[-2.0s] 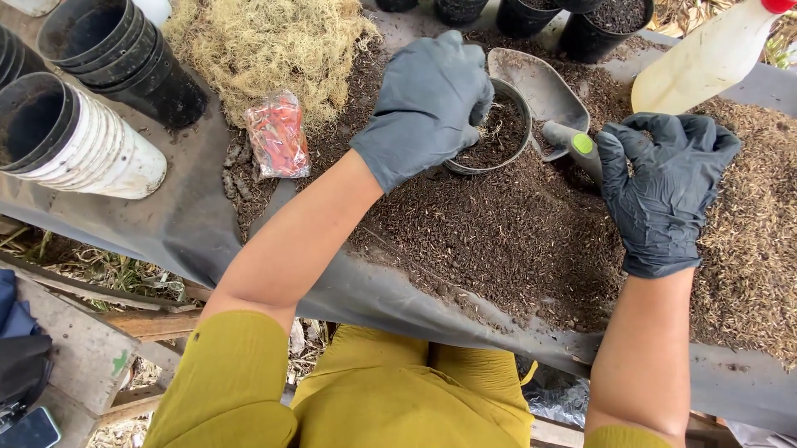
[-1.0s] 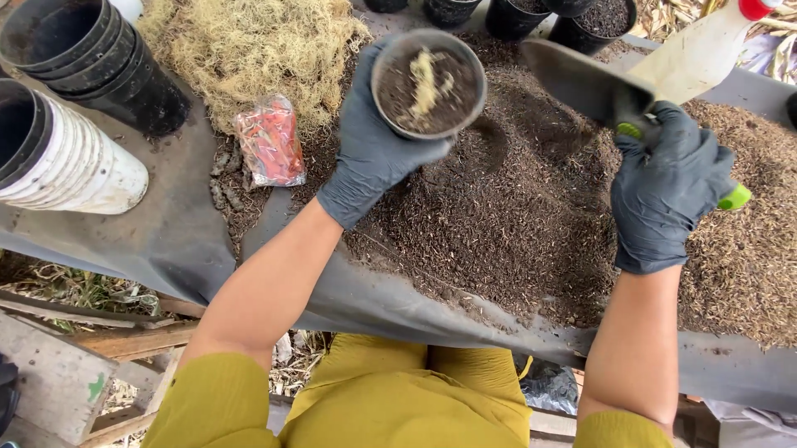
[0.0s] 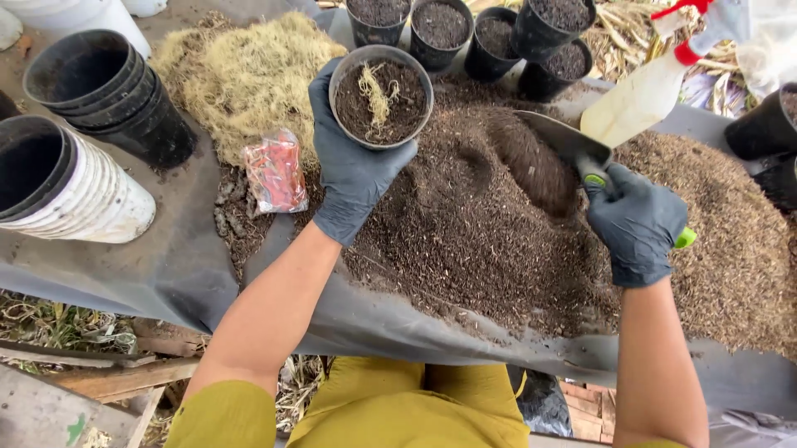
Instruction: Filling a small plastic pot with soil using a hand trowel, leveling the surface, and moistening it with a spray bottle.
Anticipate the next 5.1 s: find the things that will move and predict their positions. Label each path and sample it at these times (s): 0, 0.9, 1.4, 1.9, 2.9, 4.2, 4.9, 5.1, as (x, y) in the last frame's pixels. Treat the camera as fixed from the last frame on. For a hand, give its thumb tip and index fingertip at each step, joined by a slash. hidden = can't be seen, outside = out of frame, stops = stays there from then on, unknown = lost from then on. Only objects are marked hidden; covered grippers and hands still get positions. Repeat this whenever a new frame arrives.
small plastic pot with soil and moss: (380, 98) (386, 99) (398, 109) (403, 117) (391, 105) (423, 128) (399, 122) (392, 114)
metal hand trowel with green-tipped handle: (583, 154) (538, 86) (526, 114) (579, 112) (560, 189) (574, 232) (512, 261) (548, 230)
left hand: (414, 122)/(353, 61) (379, 105)/(364, 65) (412, 136)/(384, 76) (430, 147)/(377, 81) (419, 139)/(367, 75) (450, 159)/(404, 102) (414, 135)/(372, 91) (421, 137)/(369, 84)
right hand: (594, 166)/(599, 175) (540, 83)/(558, 108) (530, 127)/(539, 117) (591, 117)/(598, 125) (603, 191)/(573, 160) (578, 245)/(595, 238) (545, 265)/(545, 250) (557, 251)/(570, 243)

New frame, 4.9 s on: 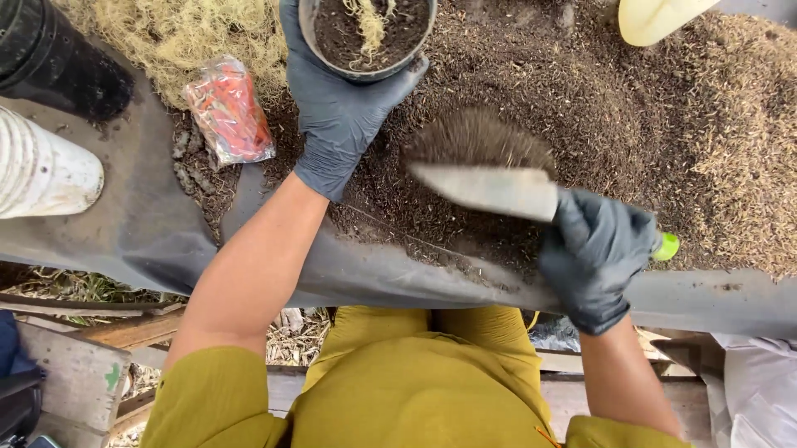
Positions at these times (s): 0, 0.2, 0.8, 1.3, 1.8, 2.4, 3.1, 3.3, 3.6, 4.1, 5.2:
small plastic pot with soil and moss: (367, 25) (355, 14) (381, 20) (383, 23) (388, 16) (390, 21) (375, 17) (375, 15) (376, 15) outside outside
metal hand trowel with green-tipped handle: (523, 197) (568, 156) (613, 130) (579, 220) (710, 104) (668, 100) (703, 189) (658, 177) (681, 115) (641, 71) (594, 142)
left hand: (390, 42)/outside (400, 44)/outside (411, 56)/outside (336, 4)/outside (390, 33)/outside (425, 72)/outside (420, 65)/outside (423, 65)/outside (424, 66)/outside (359, 10)/outside outside
right hand: (563, 198)/(563, 181) (579, 182)/(596, 172) (627, 167)/(638, 167) (616, 221)/(605, 202) (695, 135)/(730, 128) (650, 129)/(662, 173) (697, 208)/(702, 235) (644, 205)/(652, 236) (665, 149)/(694, 189) (633, 99)/(639, 135) (662, 143)/(630, 102)

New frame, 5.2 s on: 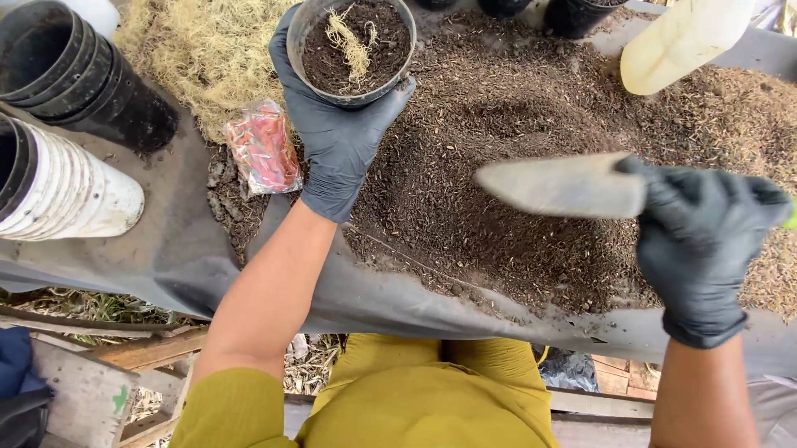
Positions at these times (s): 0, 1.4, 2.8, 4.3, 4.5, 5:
small plastic pot with soil and moss: (351, 46) (346, 47) (324, 42) (345, 49) (351, 53) (359, 46)
metal hand trowel with green-tipped handle: (600, 188) (452, 41) (466, 115) (470, 199) (571, 188) (511, 240)
left hand: (301, 38)/(324, 9) (399, 84)/(293, 18) (314, 41)/(283, 12) (401, 76)/(292, 10) (401, 77)/(305, 10) (321, 34)/(323, 12)
right hand: (664, 191)/(633, 154) (475, 49)/(459, 40) (524, 65)/(465, 76) (515, 215)/(518, 186) (560, 231)/(620, 220) (558, 249)/(551, 218)

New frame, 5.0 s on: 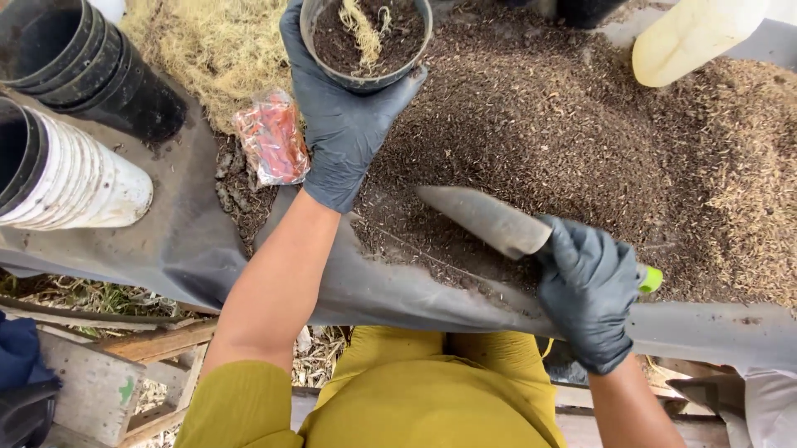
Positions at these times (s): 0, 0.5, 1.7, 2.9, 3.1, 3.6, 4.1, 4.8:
metal hand trowel with green-tipped handle: (517, 233) (644, 152) (527, 148) (622, 59) (595, 68) (630, 48) (586, 83) (529, 26)
left hand: (328, 21)/outside (338, 28)/outside (346, 35)/outside (423, 72)/outside (420, 67)/outside (391, 52)/outside (381, 49)/outside (386, 55)/outside
right hand: (563, 242)/(558, 210) (634, 205)/(688, 171) (538, 174)/(557, 180) (644, 71)/(646, 97) (609, 93)/(613, 92) (635, 58)/(656, 44) (602, 109)/(611, 94) (544, 46)/(539, 13)

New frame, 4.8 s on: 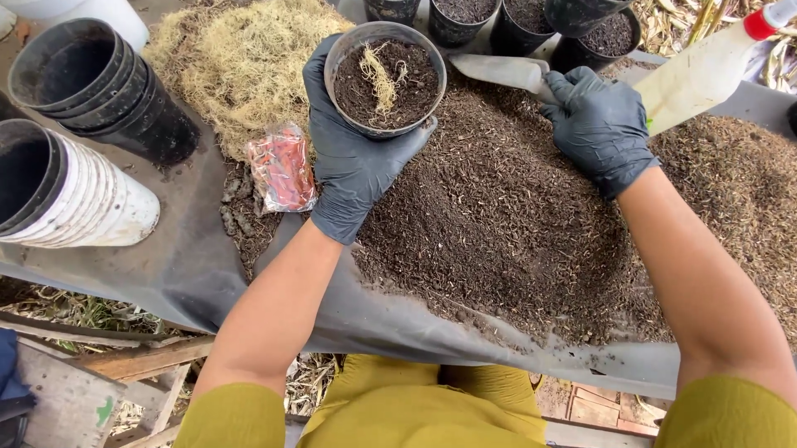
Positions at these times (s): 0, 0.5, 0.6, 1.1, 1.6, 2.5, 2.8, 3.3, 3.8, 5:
small plastic pot with soil and moss: (385, 81) (388, 83) (388, 80) (390, 83) (386, 77) (386, 84) (391, 85) (390, 92) (384, 92) (386, 98)
metal hand trowel with green-tipped handle: (529, 77) (528, 107) (565, 78) (540, 104) (575, 196) (675, 172) (638, 150) (642, 142) (618, 353) (504, 298)
left hand: (402, 101)/(360, 45) (429, 114)/(363, 47) (421, 113)/(364, 47) (429, 113)/(361, 48) (429, 109)/(355, 44) (410, 110)/(353, 49) (434, 118)/(355, 50) (424, 121)/(362, 57) (342, 74)/(367, 54) (432, 118)/(346, 58)
right hand: (542, 96)/(539, 66) (557, 129)/(554, 110) (585, 109)/(587, 97) (569, 140)/(567, 123) (603, 216)/(600, 204) (695, 202)/(684, 214) (644, 185)/(637, 199) (659, 181)/(669, 167) (656, 372)/(652, 347) (546, 315)/(544, 293)

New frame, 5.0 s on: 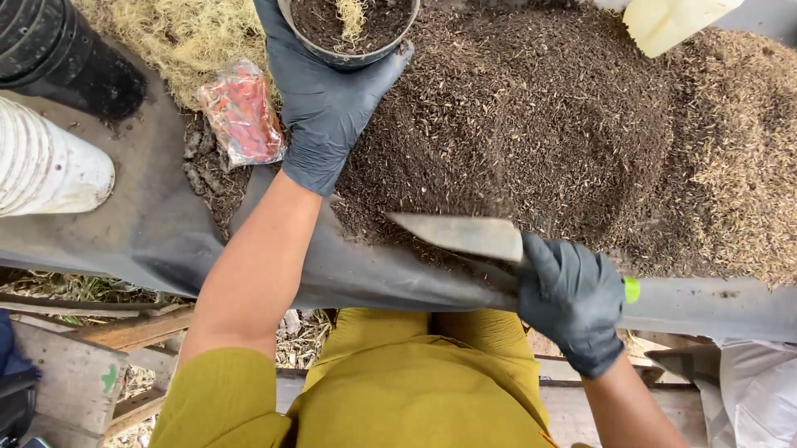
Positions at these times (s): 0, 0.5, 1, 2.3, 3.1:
small plastic pot with soil and moss: (349, 19) (350, 3) (376, 13) (442, 63) (449, 75)
metal hand trowel with green-tipped handle: (492, 241) (500, 190) (686, 117) (607, 136) (652, 90)
left hand: (405, 42)/outside outside (425, 53)/outside (468, 118)/(420, 13) (463, 127)/(440, 29)
right hand: (536, 257)/(533, 233) (528, 207)/(540, 194) (696, 144)/(689, 160) (606, 138)/(605, 148) (693, 103)/(706, 93)

